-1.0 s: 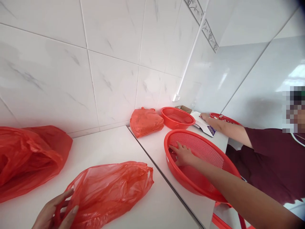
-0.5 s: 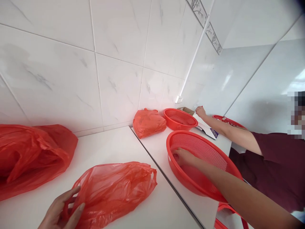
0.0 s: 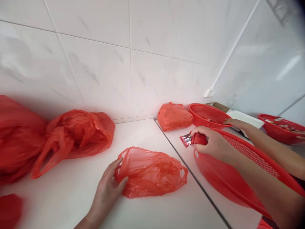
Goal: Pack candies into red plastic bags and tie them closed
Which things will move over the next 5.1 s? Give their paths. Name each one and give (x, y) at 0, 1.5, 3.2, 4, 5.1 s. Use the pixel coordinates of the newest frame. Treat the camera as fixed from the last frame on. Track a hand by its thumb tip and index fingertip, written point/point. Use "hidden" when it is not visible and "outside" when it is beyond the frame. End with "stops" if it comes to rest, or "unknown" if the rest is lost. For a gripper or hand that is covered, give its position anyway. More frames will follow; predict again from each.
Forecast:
red plastic bag: (150, 173) (147, 173) (151, 173) (150, 174) (141, 162)
handful of red candy packets: (194, 139) (143, 170) (143, 170) (143, 170) hidden
small wrapped candy: hidden (208, 146) (128, 176) (128, 176) hidden
red wrapped candy: hidden hidden (208, 140) (135, 178) hidden
left hand: (124, 175)/(121, 160) (125, 175)/(121, 159) (123, 179)/(122, 160) (121, 170)/(120, 154) (114, 134)/(117, 116)
right hand: (197, 145)/(191, 139) (212, 138)/(212, 134) (201, 139)/(205, 140) (173, 173)/(187, 160) (177, 113)/(169, 126)

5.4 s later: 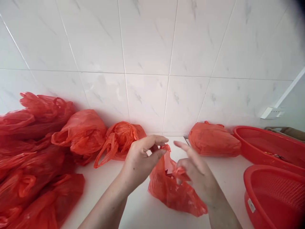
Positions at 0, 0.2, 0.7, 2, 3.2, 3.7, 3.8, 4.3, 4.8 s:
red plastic bag: (174, 190) (175, 189) (179, 192) (178, 191) (130, 169) (27, 160) (34, 158) hidden hidden
left hand: (165, 151)/(171, 144) (176, 160)/(179, 148) (170, 157)/(169, 162) (171, 210)/(168, 195) (119, 174)/(120, 175) (35, 155)/(24, 143) (46, 155)/(36, 141) (128, 148)/(132, 140) (130, 138)/(128, 132)
right hand: (180, 157)/(173, 148) (172, 156)/(173, 172) (184, 157)/(169, 161) (182, 154)/(180, 151) unknown

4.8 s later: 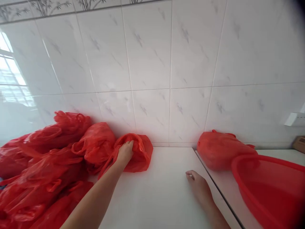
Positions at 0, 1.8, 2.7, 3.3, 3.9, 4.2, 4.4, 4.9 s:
red plastic bag stuffed with spare bags: (133, 153) (130, 150) (128, 166) stops
bunch of crumpled red plastic bags: hidden (202, 170) (182, 163) (180, 163) (168, 168) (169, 166) (161, 163) (167, 164)
red plastic bag: hidden hidden hidden hidden (204, 194) (199, 207) (191, 197) (184, 219)
left hand: (136, 148)/(134, 142) (132, 153)/(130, 148) (188, 194)/(184, 171) (192, 196)/(189, 171) (188, 192)/(184, 169) (191, 206)/(189, 184) (168, 172)/(163, 164) (191, 192)/(189, 180)
right hand: (188, 174)/(186, 175) (219, 167)/(216, 157) (201, 195)/(196, 189) (198, 203)/(190, 191) (223, 194)/(220, 198) (195, 219)/(194, 217) (207, 219)/(205, 221) outside

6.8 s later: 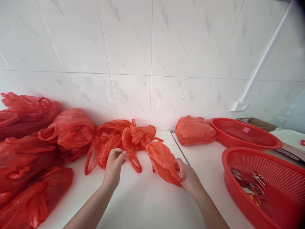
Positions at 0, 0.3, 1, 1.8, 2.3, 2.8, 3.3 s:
red plastic bag: (164, 163) (159, 180) (149, 182) (155, 184) (153, 183) (155, 182) (158, 182)
left hand: (129, 152)/(126, 153) (158, 183)/(161, 170) (150, 181)/(164, 179) unknown

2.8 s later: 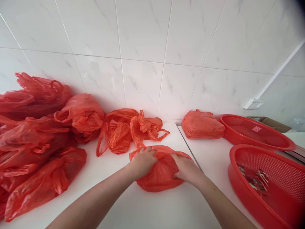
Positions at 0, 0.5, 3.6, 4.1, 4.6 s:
red plastic bag: (161, 169) (165, 169) hidden hidden (168, 166)
handful of red and silver candies: (242, 170) (242, 170) (239, 165) (227, 164) (233, 149)
left hand: (150, 167)/(158, 167) (153, 154)/(157, 155) unknown
right hand: (177, 176)/(170, 158) (177, 163)/(172, 158) (244, 161)/(244, 157) (302, 155)/(299, 150) (229, 151)/(224, 150)

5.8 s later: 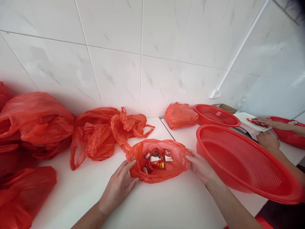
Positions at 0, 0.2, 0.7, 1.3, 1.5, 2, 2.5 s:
red plastic bag: (159, 160) (160, 159) (156, 148) (145, 164) (145, 163) (150, 157) (151, 159)
left hand: (135, 176)/(136, 161) (132, 172)/(134, 158) (112, 123)/(113, 108) (141, 127)/(139, 130) (139, 133)/(139, 126) (141, 135)/(143, 140) (144, 137)/(143, 140)
right hand: (186, 153)/(181, 148) (189, 150)/(182, 149) (203, 118)/(204, 120) (150, 128)/(144, 120) (140, 133)/(138, 138) (156, 127)/(144, 132) (154, 135)/(147, 130)

